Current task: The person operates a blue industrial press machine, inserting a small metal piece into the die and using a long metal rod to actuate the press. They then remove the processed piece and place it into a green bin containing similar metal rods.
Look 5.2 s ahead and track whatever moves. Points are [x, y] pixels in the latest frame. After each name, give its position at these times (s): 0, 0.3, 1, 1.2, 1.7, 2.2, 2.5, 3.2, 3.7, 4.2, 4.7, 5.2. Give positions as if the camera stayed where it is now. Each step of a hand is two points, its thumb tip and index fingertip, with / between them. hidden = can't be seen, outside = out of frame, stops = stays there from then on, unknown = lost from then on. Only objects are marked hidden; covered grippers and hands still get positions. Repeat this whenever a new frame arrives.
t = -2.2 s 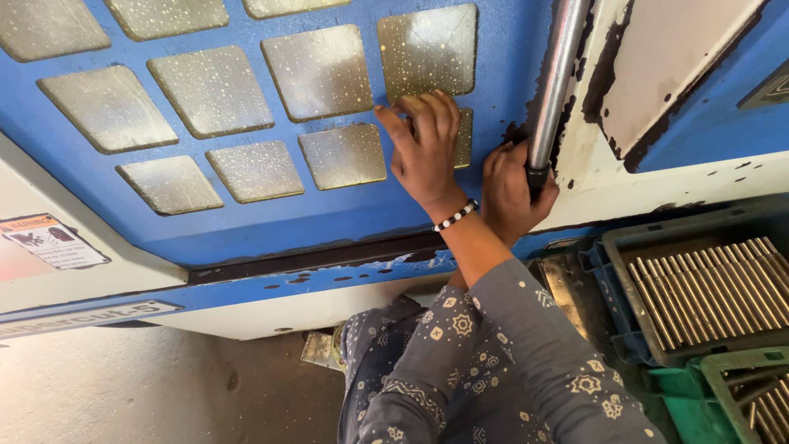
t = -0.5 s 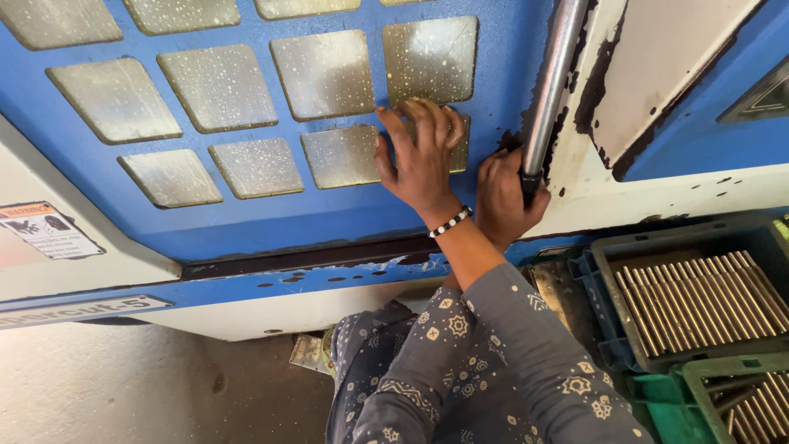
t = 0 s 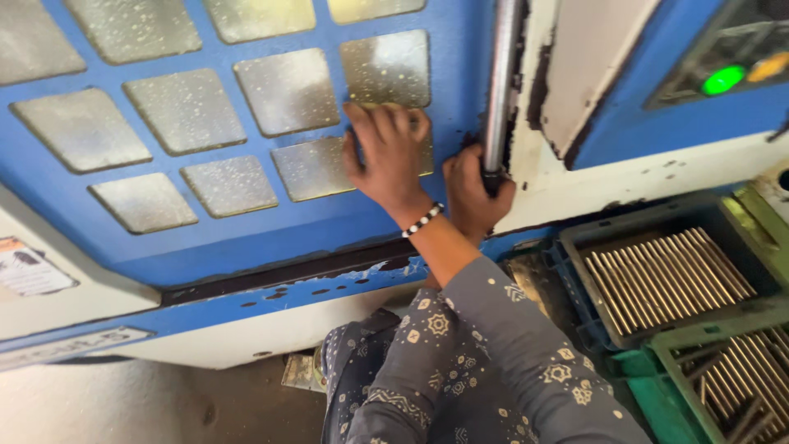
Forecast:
blue sliding machine door with windows: [265, 130] [276, 135] [360, 165] [383, 168] [416, 176] [323, 188] [297, 197] [293, 171] [310, 165] [300, 151] [299, 146] [286, 146]
dark unmachined metal rod: hidden hidden hidden hidden hidden hidden hidden [528, 238] [529, 233] [533, 215] stops
left hand: [506, 179]/[485, 150] [514, 172]/[492, 142] [507, 182]/[493, 149] [507, 179]/[498, 156] [517, 176]/[503, 146] [517, 168]/[499, 151] [519, 168]/[500, 148] [527, 159]/[509, 136] [522, 166]/[499, 138] stops
right hand: [350, 135]/[349, 105] [360, 135]/[357, 98] [753, 296]/[772, 287] [779, 370]/outside [748, 383]/[772, 379] [743, 366]/[777, 369] [781, 354]/outside [535, 255]/[532, 249] [523, 241]/[514, 232] [528, 227]/[522, 225] [535, 221]/[528, 228] [535, 224]/[525, 229]

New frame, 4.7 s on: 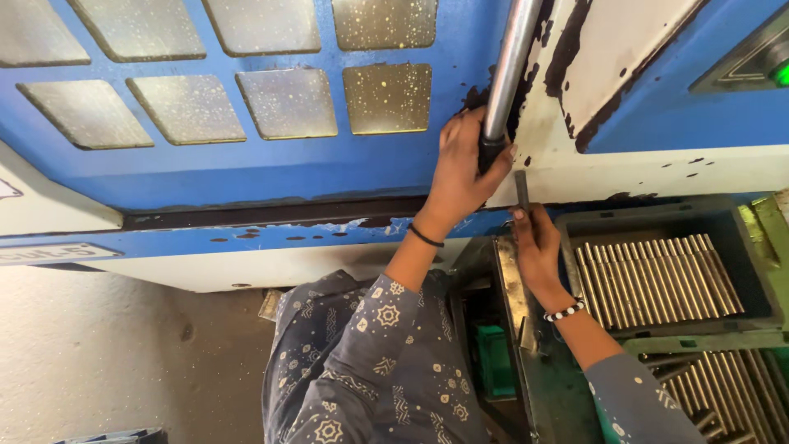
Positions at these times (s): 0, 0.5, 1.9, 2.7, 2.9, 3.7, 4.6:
blue sliding machine door with windows: [259, 92] [246, 89] [239, 84] stops
right hand: [518, 212]/[510, 217] [519, 214]/[509, 217] [511, 215]/[501, 225] [509, 214]/[502, 223] [508, 214]/[502, 223] [505, 215]/[498, 223] [500, 215]/[490, 213]

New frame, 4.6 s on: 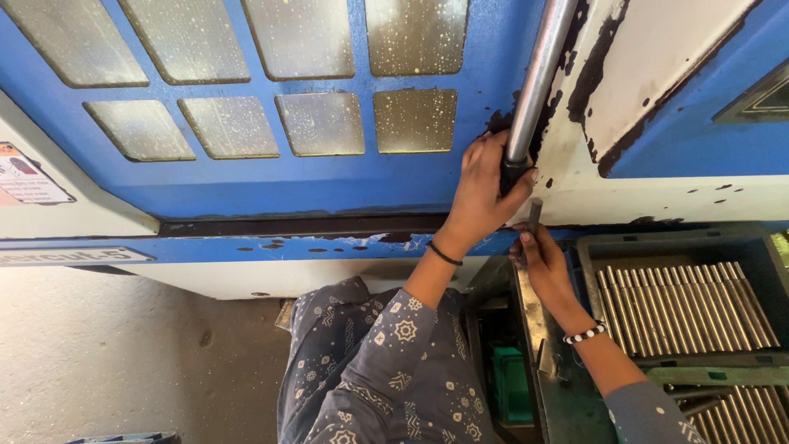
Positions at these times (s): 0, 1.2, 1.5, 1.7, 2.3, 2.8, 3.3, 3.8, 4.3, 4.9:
dark unmachined metal rod: [533, 222] [527, 226] [530, 225] [530, 225] [527, 226] [526, 227] [518, 245] [521, 240] [522, 240] [525, 227]
right hand: [524, 234]/[513, 231] [518, 237]/[512, 238] [519, 237]/[516, 239] [520, 237]/[517, 239] [517, 237]/[514, 240] [517, 239]/[513, 239] [513, 247]/[508, 232] [511, 244]/[513, 227] stops

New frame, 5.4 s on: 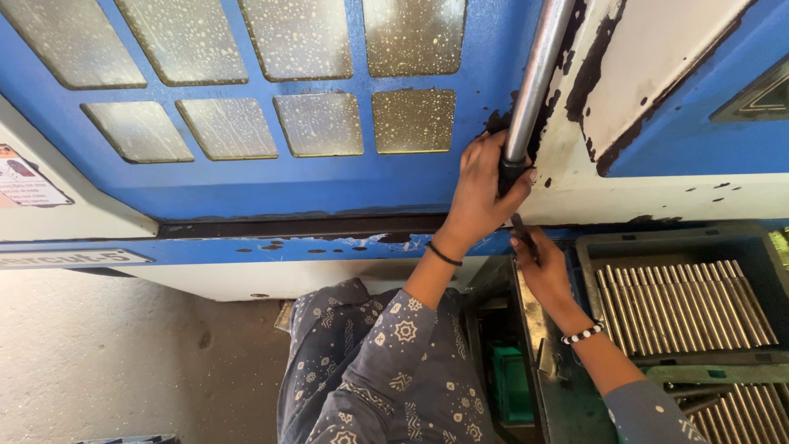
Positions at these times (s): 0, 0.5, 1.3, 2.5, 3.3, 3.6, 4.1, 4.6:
blue sliding machine door with windows: [276, 101] [276, 101] [275, 102] [275, 105] [275, 89] [239, 81] [211, 90] [204, 77]
dark unmachined metal rod: [523, 234] [519, 241] [518, 239] [509, 252] [519, 244] [516, 247] [506, 248] [503, 249]
left hand: [533, 176]/[514, 133] [531, 176]/[513, 134] [529, 174]/[513, 136] [530, 179]/[519, 144] [497, 175]/[485, 148] [469, 160]/[448, 137] [450, 144]/[420, 62] [442, 156]/[410, 71]
right hand: [514, 241]/[513, 233] [511, 243]/[514, 230] [511, 243]/[512, 228] [506, 258]/[510, 243] [513, 258]/[515, 246] [510, 261]/[510, 247] [502, 260]/[504, 245] [493, 257]/[488, 247]

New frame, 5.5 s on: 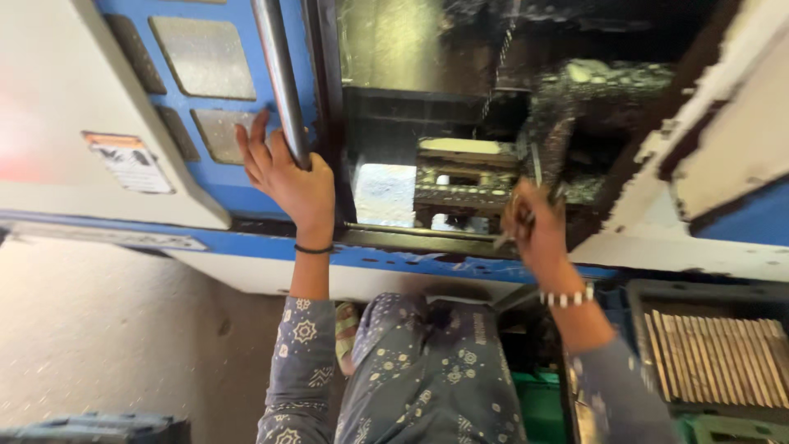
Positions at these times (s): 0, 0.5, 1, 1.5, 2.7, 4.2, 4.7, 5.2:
blue sliding machine door with windows: [216, 109] [199, 94] [205, 101] [209, 103] [215, 105] [348, 82] [447, 99] [512, 202]
dark unmachined metal rod: [515, 227] [361, 129] [392, 84] [377, 118] [346, 76] [431, 112] hidden hidden
shiny machined metal rod: hidden [352, 79] [378, 70] [384, 78] [398, 153] outside [721, 404] [680, 380]
left hand: [305, 156]/[289, 128] [252, 148]/[240, 147] [228, 143]/[219, 145] [229, 146]/[216, 144] [233, 146]/[214, 140] [368, 132]/[358, 121] [517, 177]/[500, 161] [642, 222]/[634, 186]
right hand: [520, 184]/[519, 208] [358, 74]/[356, 88] [428, 59]/[398, 58] [407, 58]/[384, 72] [348, 120]/[373, 79] outside [721, 351]/[705, 346] [691, 341]/[673, 337]

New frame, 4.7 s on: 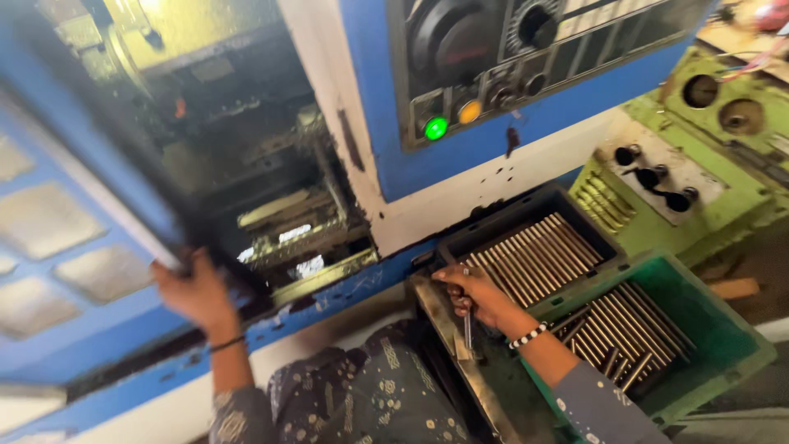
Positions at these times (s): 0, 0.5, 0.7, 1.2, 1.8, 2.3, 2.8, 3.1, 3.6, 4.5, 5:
blue sliding machine door with windows: [86, 241] [160, 293] [190, 314] stops
shiny machined metal rod: [467, 314] [444, 313] [444, 294] [446, 302] [436, 294] [410, 300] [418, 302] [419, 302] [416, 304] [431, 295] [400, 301]
flat slotted metal gauge: [466, 354] [466, 354] [466, 354] [450, 354] [444, 351] [404, 294] [419, 295] stops
left hand: [202, 257]/[182, 253] [310, 231]/[271, 216] [349, 286]/[307, 271] [450, 352]/[409, 332] [425, 352]/[423, 345] [384, 306]/[384, 293] [383, 310]/[388, 295] [384, 310]/[387, 295] [383, 312]/[393, 300] stops
right hand: [444, 276]/[440, 278] [436, 279]/[425, 285] [443, 255]/[429, 257] [437, 266]/[432, 277] [426, 275]/[424, 282] [416, 305]/[412, 297] [423, 307]/[422, 300] [423, 308]/[424, 303] [419, 313]/[418, 310] [416, 307]/[434, 308] [403, 305]/[402, 300]

